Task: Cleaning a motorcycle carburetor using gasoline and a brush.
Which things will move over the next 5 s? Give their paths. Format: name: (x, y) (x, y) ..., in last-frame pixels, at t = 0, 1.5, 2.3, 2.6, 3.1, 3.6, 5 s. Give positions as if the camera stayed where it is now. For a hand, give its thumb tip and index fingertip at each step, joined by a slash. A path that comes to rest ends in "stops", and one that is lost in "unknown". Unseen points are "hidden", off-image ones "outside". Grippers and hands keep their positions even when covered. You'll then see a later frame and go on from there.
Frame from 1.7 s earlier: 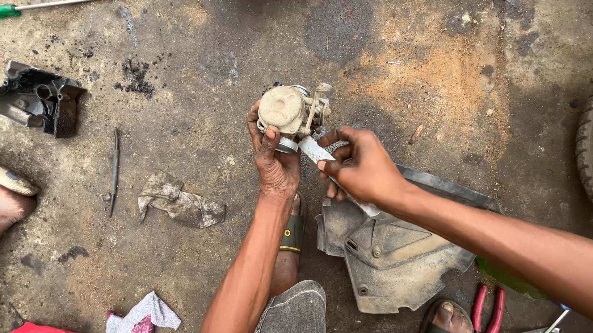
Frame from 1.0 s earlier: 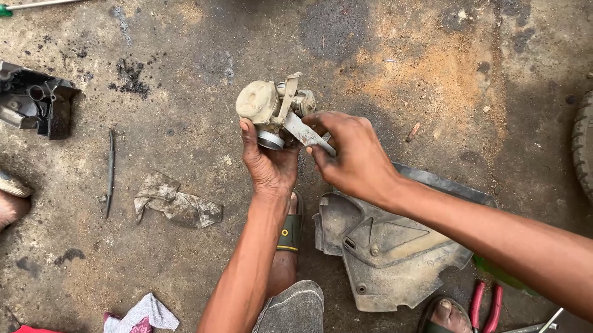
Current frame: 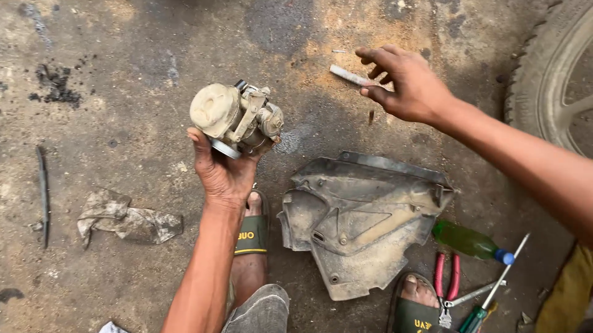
metal carburetor: (236, 118) (255, 117) (295, 120) (305, 121) (353, 155) (337, 180) (344, 179)
flat metal blade with red paint: (358, 80) (424, 66) stops
dusty plastic motorcycle side panel: (363, 220) (424, 195) (366, 178) stops
green plastic bottle with blue cap: (470, 242) (470, 242) (470, 242) (470, 242) (548, 257) (592, 275) outside
left hand: (186, 135)/(218, 99) (224, 143)/(247, 96) (258, 137)/(294, 101) (267, 139)/(304, 103) (315, 138)/(355, 129) (326, 152)/(340, 171) (324, 162)/(350, 175)
right hand: (365, 95)/(362, 57) (445, 220)/(470, 211) (402, 216)/(408, 202) (450, 253)/(462, 249) (440, 242)/(458, 220) (434, 272)/(452, 235) (536, 307)/(552, 257)

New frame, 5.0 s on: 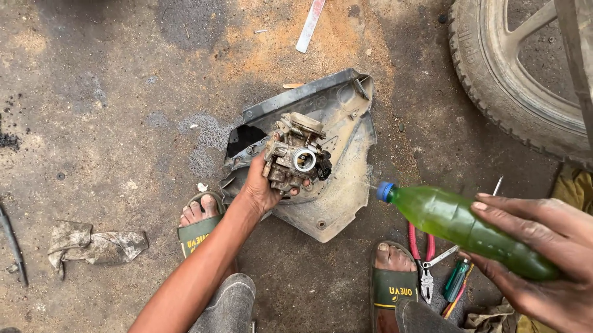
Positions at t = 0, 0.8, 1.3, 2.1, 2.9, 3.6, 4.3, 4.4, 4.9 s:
green plastic bottle with blue cap: (463, 228) (430, 202) (420, 174) (432, 162) (424, 182) (418, 185) (408, 188) (407, 188) (433, 182)
left hand: (272, 141)/(303, 149) (274, 147)/(295, 143) (256, 129)/(304, 133) (265, 139)/(300, 134) (280, 143)/(275, 125) (291, 143)/(268, 128) (312, 150)/(271, 123) (313, 151)/(272, 122) (324, 176)/(291, 119)
right hand: (475, 252)/(482, 198) (448, 238)/(451, 189) (425, 226)/(433, 185) (426, 226)/(434, 186) (421, 230)/(431, 190) (438, 230)/(441, 188) (437, 232)/(440, 188) (437, 231)/(442, 188) (452, 233)/(460, 185)

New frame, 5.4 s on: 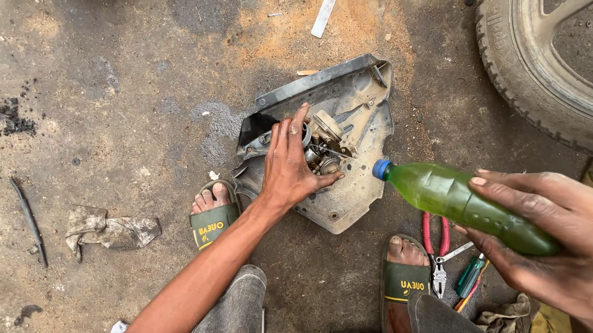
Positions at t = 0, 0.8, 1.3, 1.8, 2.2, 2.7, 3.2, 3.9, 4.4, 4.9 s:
metal carburetor: (322, 142) (327, 151) (322, 152) (323, 157) (314, 147) (310, 139) (306, 141) (281, 138) (286, 140) (284, 143)
green plastic bottle with blue cap: (465, 204) (475, 203) (500, 192) (503, 190) (502, 188) (473, 206) (448, 216) (453, 209) (450, 212) (440, 214)
left hand: (339, 176)/(302, 103) (331, 188)/(327, 124) (331, 190)/(320, 121) (331, 191)/(321, 128) (332, 168)/(299, 114) (283, 117)/(307, 120) (272, 112)/(293, 119) (242, 119)/(289, 111) (246, 120)/(285, 113) (274, 123)/(266, 119)
right hand: (466, 226)/(482, 174) (476, 223)/(485, 172) (492, 220)/(501, 174) (496, 221)/(508, 163) (495, 216)/(511, 159) (475, 231)/(485, 180) (455, 240)/(452, 190) (461, 223)/(468, 187) (458, 227)/(463, 194) (449, 231)/(447, 197)

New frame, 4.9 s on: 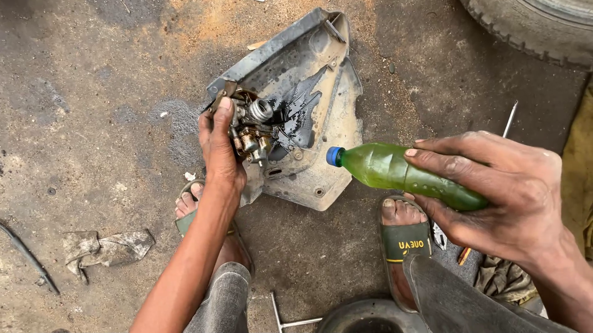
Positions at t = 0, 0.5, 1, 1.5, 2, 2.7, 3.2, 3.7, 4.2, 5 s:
metal carburetor: (247, 124) (238, 125) (245, 127) (274, 119) (269, 117) (260, 117) (265, 117) (268, 120) (274, 123) (274, 132)
green plastic bottle with blue cap: (410, 174) (404, 178) (394, 176) (401, 168) (405, 161) (414, 151) (434, 160) (440, 165) (417, 159) (441, 159)
left hand: (226, 105)/(224, 101) (209, 100)/(224, 103) (197, 110)/(242, 105) (245, 116)/(260, 113) (260, 121)/(230, 127) (254, 124)/(226, 122) (268, 132)/(241, 110) (277, 141)/(246, 109) (284, 149)/(252, 109) (265, 155)/(260, 123)
right hand: (423, 191)/(414, 153) (417, 191)/(408, 155) (408, 190)/(401, 157) (414, 184)/(410, 149) (412, 173)/(412, 140) (413, 169)/(422, 129) (431, 181)/(439, 135) (440, 182)/(447, 135) (421, 189)/(417, 132) (435, 185)/(439, 127)

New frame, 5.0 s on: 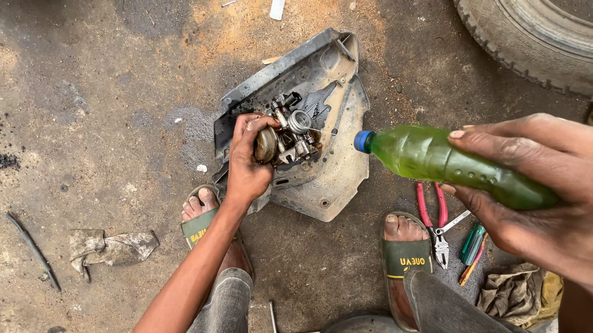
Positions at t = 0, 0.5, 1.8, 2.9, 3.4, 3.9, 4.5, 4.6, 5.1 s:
metal carburetor: (287, 134) (287, 133) (287, 138) (281, 119) (288, 133) stops
green plastic bottle with blue cap: (456, 165) (460, 160) (478, 131) (406, 147) (419, 150) (406, 155) (427, 154) (428, 150) (414, 159)
left hand: (277, 157)/(274, 124) (273, 159)/(276, 130) (275, 156)/(273, 143) (305, 146)/(262, 100) (272, 111)/(264, 108) (273, 113)/(269, 103) (246, 113)/(260, 117) (244, 113)/(266, 117) (247, 114)/(258, 120)
right hand: (448, 190)/(455, 133) (457, 190)/(456, 135) (485, 156)/(484, 94) (417, 172)/(411, 110) (428, 175)/(426, 121) (417, 180)/(408, 132) (437, 173)/(435, 123) (433, 176)/(433, 126) (431, 179)/(417, 129)

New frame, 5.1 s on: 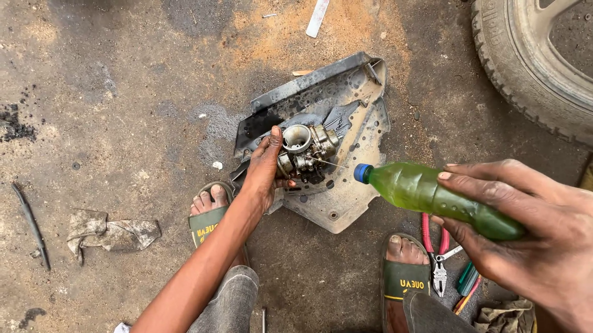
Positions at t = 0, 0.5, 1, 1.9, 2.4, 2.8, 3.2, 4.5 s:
metal carburetor: (306, 151) (302, 145) (299, 137) (307, 141) (302, 139) (301, 139) (303, 138) (285, 122)
green plastic bottle with blue cap: (438, 198) (432, 206) (433, 199) (436, 194) (433, 197) (425, 200) (429, 197) (455, 188)
left hand: (273, 130)/(276, 135) (269, 127)/(281, 133) (284, 139)/(277, 139) (282, 132)/(296, 149) (274, 133)/(299, 159) (271, 131)/(298, 158) (271, 129)/(298, 159) (275, 142)/(264, 120)
right hand: (452, 218)/(446, 172) (445, 224)/(439, 178) (446, 217)/(439, 174) (444, 217)/(440, 173) (447, 214)/(441, 172) (437, 215)/(436, 178) (433, 215)/(437, 179) (458, 200)/(473, 165)

